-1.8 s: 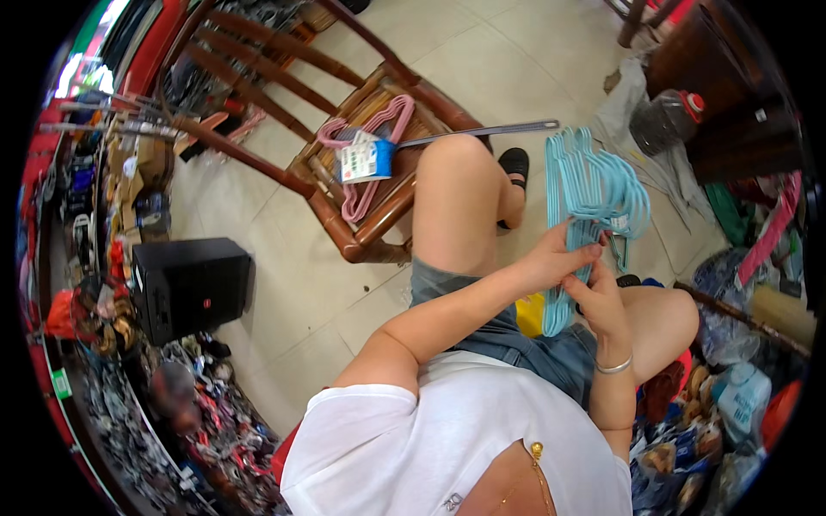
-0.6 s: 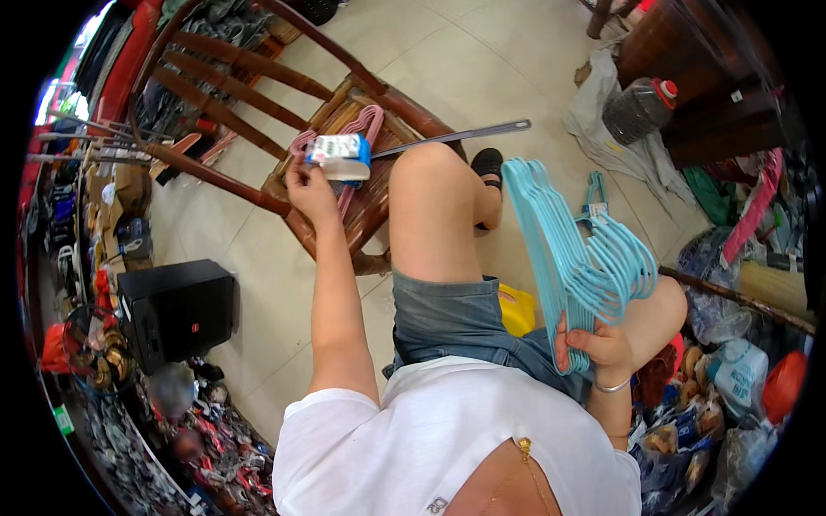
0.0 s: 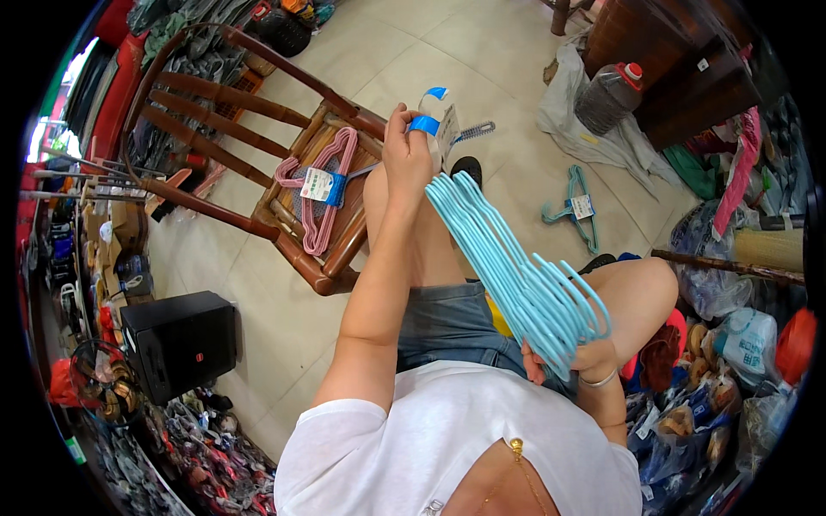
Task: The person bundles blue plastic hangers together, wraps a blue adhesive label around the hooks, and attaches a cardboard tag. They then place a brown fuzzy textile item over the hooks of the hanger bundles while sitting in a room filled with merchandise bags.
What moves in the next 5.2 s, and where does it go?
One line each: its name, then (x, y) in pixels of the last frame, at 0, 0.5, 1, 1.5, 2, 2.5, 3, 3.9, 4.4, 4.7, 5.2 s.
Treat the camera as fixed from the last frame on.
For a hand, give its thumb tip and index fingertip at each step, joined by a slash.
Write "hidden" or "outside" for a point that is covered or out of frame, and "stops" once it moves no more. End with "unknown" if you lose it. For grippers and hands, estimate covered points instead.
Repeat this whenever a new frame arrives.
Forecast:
bundle of light blue plastic hangers: (516, 277) (511, 254) (494, 249) (510, 261) (535, 251) (594, 276) (603, 278) (583, 308) (697, 360) (719, 322) (690, 304)
blue and white cardboard label sleeve: (438, 123) (457, 135) (463, 141) (467, 164) (534, 193) (618, 270) (624, 284) (610, 229) (609, 268) (597, 325) (598, 321)
left hand: (415, 124)/(418, 116) (445, 145)/(444, 131) (448, 168)/(436, 145) (441, 165)/(431, 131) (558, 156)/(559, 162) (629, 227)/(623, 258) (638, 245)/(631, 264) (595, 187)/(609, 210) (606, 219)/(614, 247) (616, 270)/(616, 298) (614, 271)/(614, 297)
right hand: (540, 355)/(526, 351) (531, 339)/(520, 330) (522, 324)/(512, 317) (513, 332)/(504, 329) (538, 329)/(528, 327) (567, 326)/(558, 320) (581, 327)/(568, 327) (568, 361)/(557, 363) (676, 394)/(658, 394) (709, 320)/(699, 310) (675, 308)/(663, 298)

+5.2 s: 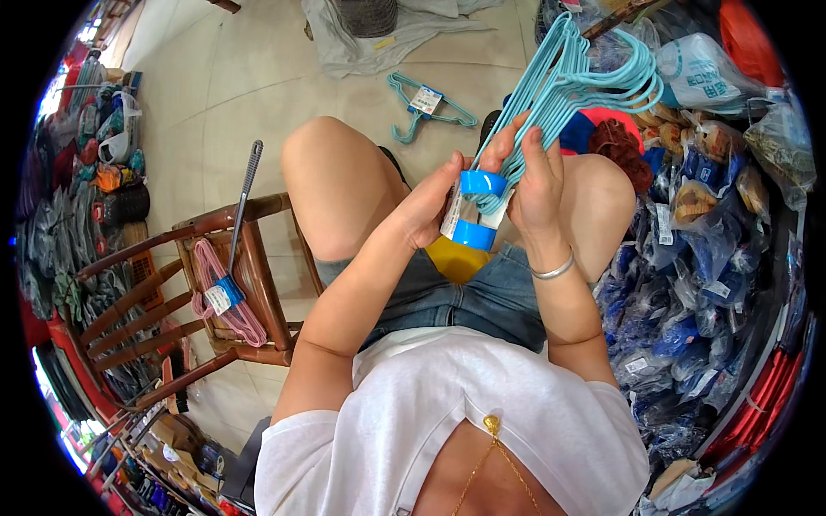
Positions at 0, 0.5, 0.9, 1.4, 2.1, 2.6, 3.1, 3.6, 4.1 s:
bundle of light blue plastic hangers: (558, 103) (553, 114) (535, 129) (510, 143) (415, 99) (420, 126) (433, 130) (441, 141) (437, 146)
blue and white cardboard label sleeve: (475, 210) (475, 206) (477, 235) (473, 243) (446, 171) (433, 145) (440, 164) (440, 168) (436, 161)
left hand: (452, 148)/(486, 164) (449, 148)/(486, 161) (469, 162)/(495, 168) (478, 155)/(503, 170) (414, 129)/(435, 129) (376, 124)/(420, 110) (386, 113)/(414, 104) (425, 156)/(412, 136) (411, 160)/(368, 139)
right hand: (540, 126)/(517, 127) (530, 134)/(512, 135) (492, 198)/(481, 190) (477, 234)/(477, 193) (448, 218)/(477, 194) (454, 219)/(471, 213) (456, 227)/(465, 206) (460, 228)/(460, 206) (458, 233)/(462, 215)

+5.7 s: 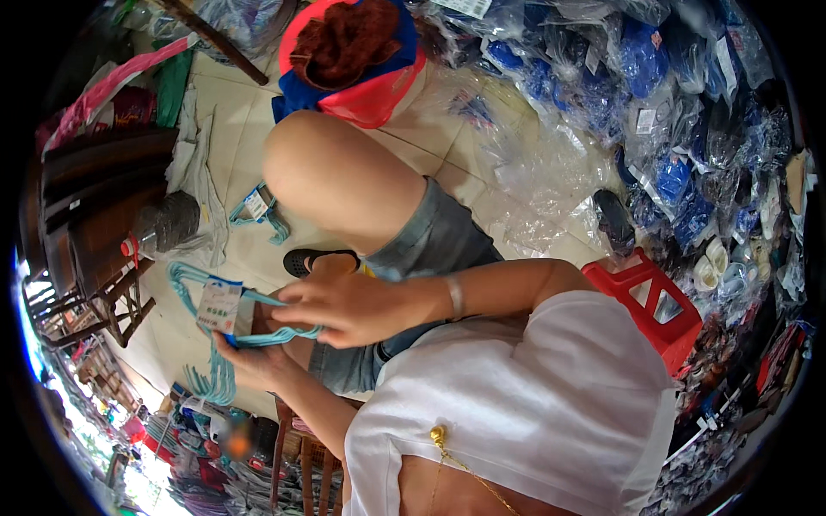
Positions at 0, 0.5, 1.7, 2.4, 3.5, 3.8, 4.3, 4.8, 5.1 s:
bundle of light blue plastic hangers: (230, 329) (220, 401) (211, 375) (227, 380) (210, 367) (215, 362) (222, 360) (219, 363) (227, 355)
blue and white cardboard label sleeve: (223, 307) (202, 394) (200, 374) (219, 377) (202, 362) (208, 356) (215, 354) (213, 354) (226, 350)
whitish plastic strip: hidden hidden hidden (490, 102) (583, 131) (574, 127) (492, 111) stops
left hand: (212, 334)/(213, 311) (210, 422)/(204, 399) (202, 408)/(186, 371) (215, 410)/(203, 377) (196, 398)/(190, 364) (198, 392)/(192, 359) (207, 389)/(199, 358) (203, 391)/(196, 358) (206, 387)/(201, 353)
right hand: (324, 323)/(298, 305) (512, 139)/(517, 128) (678, 116)/(681, 94) (531, 82)/(530, 78) (589, 121)/(586, 111) (581, 104)/(584, 96) (511, 158)/(511, 153) (525, 204)/(523, 201) (511, 204)/(510, 202)

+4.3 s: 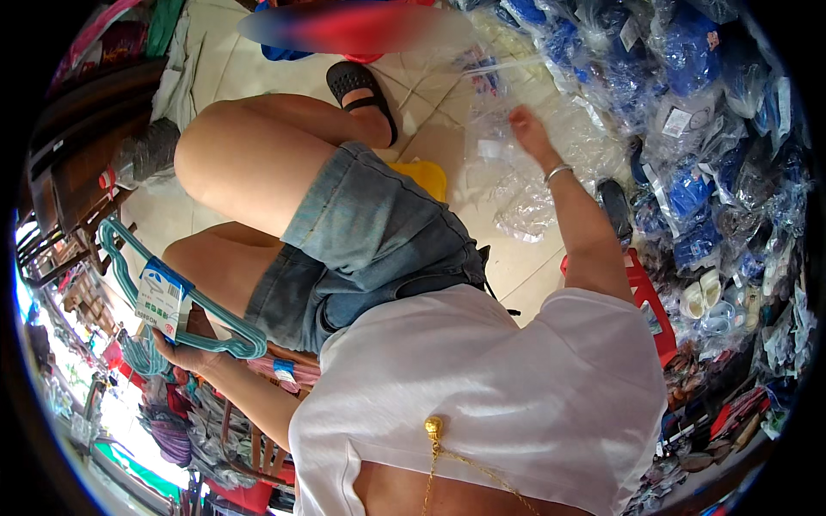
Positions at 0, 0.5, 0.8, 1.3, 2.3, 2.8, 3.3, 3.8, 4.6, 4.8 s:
bundle of light blue plastic hangers: (170, 303) (165, 306) (171, 300) (206, 263) stops
blue and white cardboard label sleeve: (163, 298) (159, 299) (169, 296) (213, 263) (207, 275) stops
thin clear plastic tie strip: hidden (515, 173) (507, 169) (430, 117) (190, 289) (205, 282) (206, 280) (209, 274) outside (175, 176)
thin clear plastic tie strip: hidden hidden hidden hidden hidden (169, 293) (189, 308) (212, 324) (318, 377) (302, 370)
left hand: (154, 332)/(153, 299) (148, 335)/(148, 300) (151, 331)/(151, 296) (205, 282)/(196, 268) (242, 337)/(234, 315) (215, 295)/(220, 289) (220, 293)/(222, 291) (224, 290)/(223, 289) (305, 397)/(305, 391) (283, 386)/(279, 391)
right hand: (511, 120)/(512, 115) (520, 172)/(519, 168) (505, 168)/(506, 166) (434, 116)/(420, 90) (220, 309)/(207, 309) (234, 302)/(219, 289) (213, 291)/(212, 285) (217, 284)/(214, 281) outside (139, 166)/(142, 155)

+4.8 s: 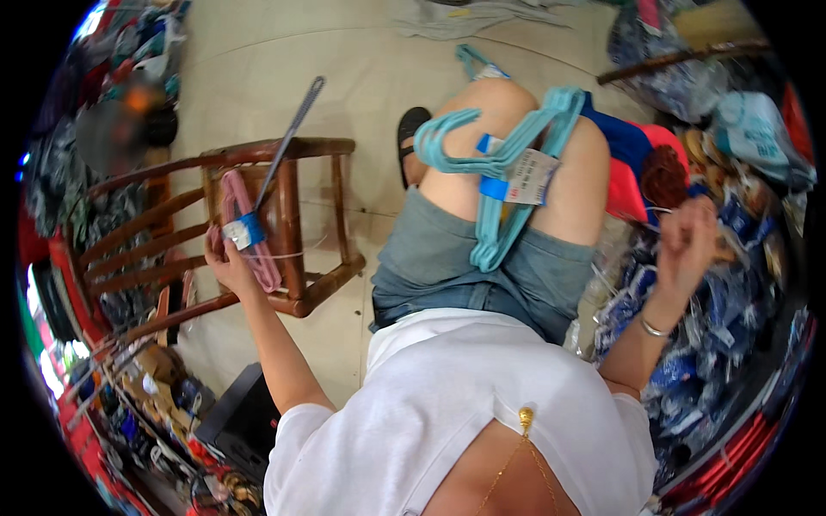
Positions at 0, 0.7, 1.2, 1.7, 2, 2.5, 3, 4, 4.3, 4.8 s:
bundle of light blue plastic hangers: (514, 165) (512, 167) (521, 169) (525, 169) (526, 168) (522, 167) (521, 168) (526, 166) stops
blue and white cardboard label sleeve: (524, 175) (527, 180) (531, 187) (535, 190) (535, 191) (531, 190) (530, 191) (530, 189) (530, 192) (531, 203)
thin clear plastic tie strip: (666, 210) (542, 237) (595, 229) (589, 244) (594, 243) (607, 164) (593, 159) (591, 149) (588, 150) (565, 155)
left hand: (226, 237)/(210, 233) (483, 197)/(479, 152) (478, 210)/(492, 161) (476, 198)/(497, 174) (479, 195)/(496, 173) (467, 188)/(490, 165) (479, 166)/(484, 148) (505, 148)/(520, 131) (506, 144)/(522, 132) (522, 159)/(534, 137)
right hand: (698, 218)/(693, 204) (573, 250)/(567, 234) (617, 257)/(627, 249) (603, 271)/(612, 262) (607, 267)/(617, 260) (639, 178)/(639, 168) (621, 167)/(621, 157) (612, 164)/(615, 151) (604, 168)/(606, 154) (578, 175)/(567, 154)

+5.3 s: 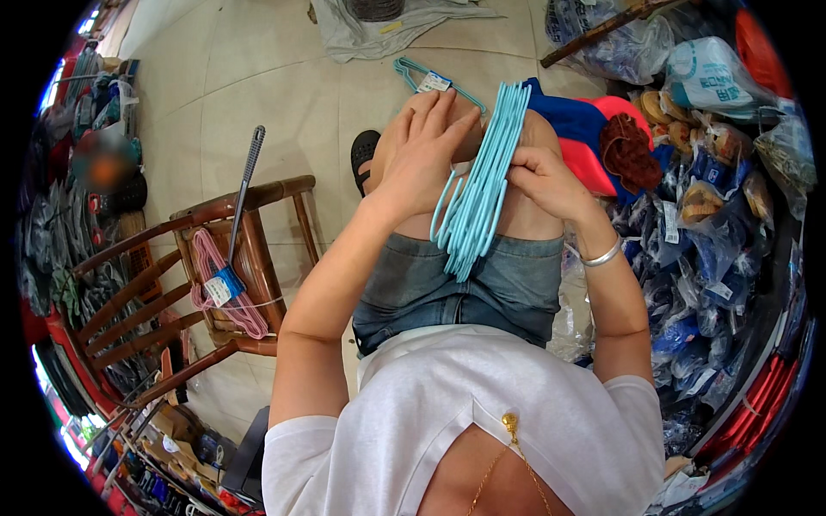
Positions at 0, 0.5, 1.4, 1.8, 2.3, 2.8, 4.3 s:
bundle of light blue plastic hangers: (484, 178) (482, 178) (486, 183) (464, 183) (459, 183) (459, 183) (489, 189)
blue and white cardboard label sleeve: (483, 215) (487, 219) (482, 216) (480, 214) (474, 214) (474, 214) (455, 193)
thin clear plastic tie strip: hidden hidden hidden hidden (491, 185) (453, 255) hidden
left hand: (475, 168)/(483, 123) (482, 173)/(490, 117) (480, 180)/(482, 149) (442, 177)/(448, 163) (393, 236)/(394, 222) (408, 266)/(409, 264) (442, 293)/(446, 289)
right hand: (508, 172)/(488, 170) (506, 175)/(484, 178) (500, 165)/(482, 153) (506, 174)/(500, 153) (498, 213)/(495, 196) (473, 260)/(473, 254) (499, 288)/(504, 281)

